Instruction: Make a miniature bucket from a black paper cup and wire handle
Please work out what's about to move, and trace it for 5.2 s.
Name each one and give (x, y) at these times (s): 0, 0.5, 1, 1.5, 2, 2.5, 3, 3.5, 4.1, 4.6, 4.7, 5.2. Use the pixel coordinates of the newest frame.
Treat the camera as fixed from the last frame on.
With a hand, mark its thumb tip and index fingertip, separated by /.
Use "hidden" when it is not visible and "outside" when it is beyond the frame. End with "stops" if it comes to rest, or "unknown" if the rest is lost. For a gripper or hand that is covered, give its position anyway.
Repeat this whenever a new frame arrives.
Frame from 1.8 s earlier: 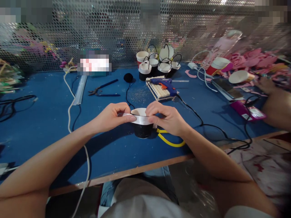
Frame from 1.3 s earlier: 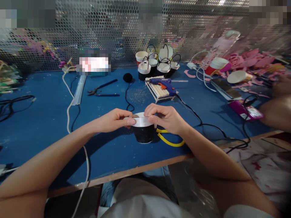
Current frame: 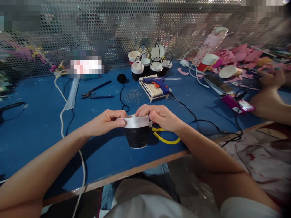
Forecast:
black paper cup: (137, 134) (135, 135) (135, 127) (136, 135) (133, 133) (132, 130) (131, 131) (128, 128) (120, 104) (120, 108) (118, 108) (117, 112)
white satin ribbon: (136, 122) (134, 128) (134, 120) (135, 127) (134, 125) (134, 120) (133, 121) (126, 117) (124, 125) (123, 139) (122, 137) (123, 142)
left hand: (127, 122)/(120, 128) (132, 127)/(126, 131) (130, 119)/(124, 118) (130, 123)/(124, 122) (129, 122)/(132, 121) (130, 117)/(130, 120) (131, 117)/(129, 116) (129, 119)/(126, 119) (117, 101)/(117, 95) (127, 117)/(120, 104) (125, 115)/(119, 106) (122, 115)/(119, 110)
right hand: (149, 112)/(142, 122) (138, 124)/(141, 128) (140, 117)/(143, 122) (140, 127)/(143, 130) (143, 123)/(141, 128) (142, 116)/(139, 123) (135, 121)/(139, 126) (136, 121)/(137, 123) (130, 110)/(128, 106) (130, 118)/(128, 112) (131, 117)/(128, 110) (127, 121)/(128, 124)

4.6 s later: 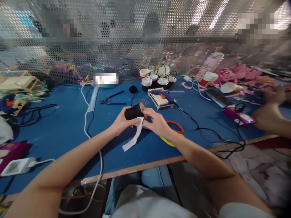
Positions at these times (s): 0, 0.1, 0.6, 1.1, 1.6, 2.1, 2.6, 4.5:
black paper cup: (135, 112) (133, 111) (132, 114) (133, 119) (133, 119) (130, 115) (129, 114) (131, 116)
white satin ribbon: (135, 137) (134, 136) (136, 139) (129, 146) (130, 145) (129, 139) stops
blue hot glue gun: (164, 94) (164, 94) (164, 94) (165, 92) (166, 88) (159, 106) (161, 113) (161, 110)
left hand: (140, 119)/(134, 109) (138, 117)/(133, 110) (136, 117)/(133, 113) (138, 125)/(132, 117) (138, 124)/(133, 115) (135, 119)/(130, 112) (134, 118)/(129, 112) (136, 122)/(131, 112)
right hand: (142, 120)/(141, 115) (143, 119)/(141, 114) (140, 122)/(141, 125) (167, 95)/(168, 95) (168, 96)/(172, 90) (158, 114)/(156, 114) (159, 120)/(165, 125) (159, 117)/(160, 120)

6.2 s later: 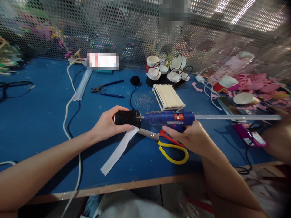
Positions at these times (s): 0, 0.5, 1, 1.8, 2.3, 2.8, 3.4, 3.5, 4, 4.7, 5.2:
black paper cup: (127, 119) (125, 115) (128, 120) (125, 115) (125, 115) (128, 118) (136, 120) (138, 120) (133, 122) (128, 131) (127, 134)
white satin ribbon: (119, 151) (121, 147) (119, 151) (121, 147) (121, 148) (130, 149) (139, 145) (133, 148) (126, 163) (109, 125) (109, 126)
blue hot glue gun: (171, 118) (172, 121) (173, 116) (179, 91) (170, 91) (173, 96) stops
left hand: (133, 127)/(128, 112) (131, 122)/(126, 112) (133, 129)/(129, 112) (130, 123)/(125, 107) (131, 124)/(125, 108) (131, 124)/(129, 112) (136, 132)/(147, 135) (136, 132)/(148, 136) (135, 136)/(139, 134) (132, 118)/(127, 121) (133, 121)/(125, 124)
right hand: (163, 127)/(163, 129) (165, 130)/(163, 130) (167, 126)/(166, 126) (178, 98)/(179, 105) (173, 94)/(177, 95) (140, 127)/(137, 123) (146, 128)/(144, 126) (147, 126)/(146, 125) (142, 131)/(142, 132) (140, 138)/(143, 141) (139, 140)/(142, 143)

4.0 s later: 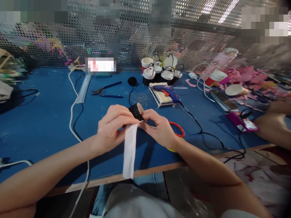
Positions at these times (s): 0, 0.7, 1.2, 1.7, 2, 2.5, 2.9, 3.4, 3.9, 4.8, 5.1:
black paper cup: (133, 114) (130, 123) (129, 125) (128, 131) (126, 130) (127, 128) (129, 121) (130, 125) (130, 125) (130, 126) (131, 122)
white satin ribbon: (130, 150) (112, 119) (112, 120) (125, 113) (126, 113) (128, 113) (128, 111) (128, 110) (124, 112) (130, 111) (130, 110)
left hand: (136, 125)/(139, 123) (132, 112)/(128, 114) (133, 114)/(126, 117) (133, 118)/(134, 116) (132, 116)/(141, 120) (131, 113)/(138, 114) (135, 123)/(135, 109) (134, 118)/(134, 107) (130, 114)/(128, 115) (132, 113)/(136, 109) (135, 120)/(136, 108)
right hand: (142, 123)/(142, 123) (140, 128)/(143, 130) (140, 130)/(142, 132) (140, 136)/(141, 138) (140, 136)/(140, 136) (140, 129)/(141, 131) (138, 128)/(138, 129) (139, 128)/(142, 130) (141, 127)/(143, 130) (141, 128)/(143, 130) (140, 126)/(141, 128)

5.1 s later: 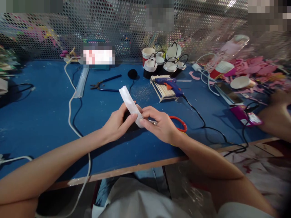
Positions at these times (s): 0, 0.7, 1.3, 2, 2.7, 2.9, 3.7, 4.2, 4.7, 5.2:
black paper cup: (131, 117) (133, 121) (133, 124) (130, 118) (134, 124) (134, 120) (134, 109) (134, 108) (136, 115) (131, 105)
white satin ribbon: (130, 105) (132, 106) (131, 106) (137, 109) (135, 110) (133, 106) (158, 107) (145, 127) (149, 128) (152, 129)
left hand: (136, 115)/(136, 103) (133, 109)/(135, 105) (133, 110)/(136, 107) (127, 102)/(142, 114) (132, 106)/(137, 110) (137, 114)/(136, 107) (137, 122)/(132, 98) (135, 121)/(133, 99) (135, 125)/(143, 105) (132, 113)/(131, 95)
right hand: (141, 121)/(142, 123) (147, 117)/(142, 119) (142, 120)/(143, 123) (151, 112)/(143, 113) (143, 118)/(144, 121) (141, 118)/(143, 122) (151, 114)/(151, 99) (153, 105)/(147, 105) (151, 109)/(149, 110) (172, 89)/(174, 91)

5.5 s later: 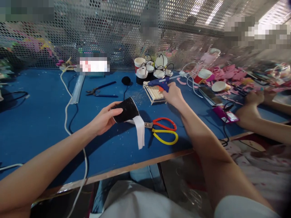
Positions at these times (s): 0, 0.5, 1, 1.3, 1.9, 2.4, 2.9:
black paper cup: (126, 110) (121, 107) (119, 106) (120, 107) (123, 111) (123, 111) (120, 109)
white satin ribbon: (140, 130) (131, 130) (133, 127) (137, 125) (136, 131) (136, 130) (138, 129)
blue hot glue gun: (160, 83) (163, 95) (158, 111) (158, 111) (160, 108) (161, 109) (159, 112)
left hand: (123, 110)/(126, 103) (119, 104)/(122, 99) (119, 104)/(121, 99) (120, 104)/(121, 100) (124, 110)/(124, 103) (124, 110)/(124, 104) (120, 105)/(122, 102)
right hand: (163, 92)/(165, 87) (156, 105)/(155, 104) (152, 118)/(155, 116) (152, 118)/(154, 118) (153, 114)/(155, 114) (152, 116)/(154, 115) (151, 120)/(156, 120)

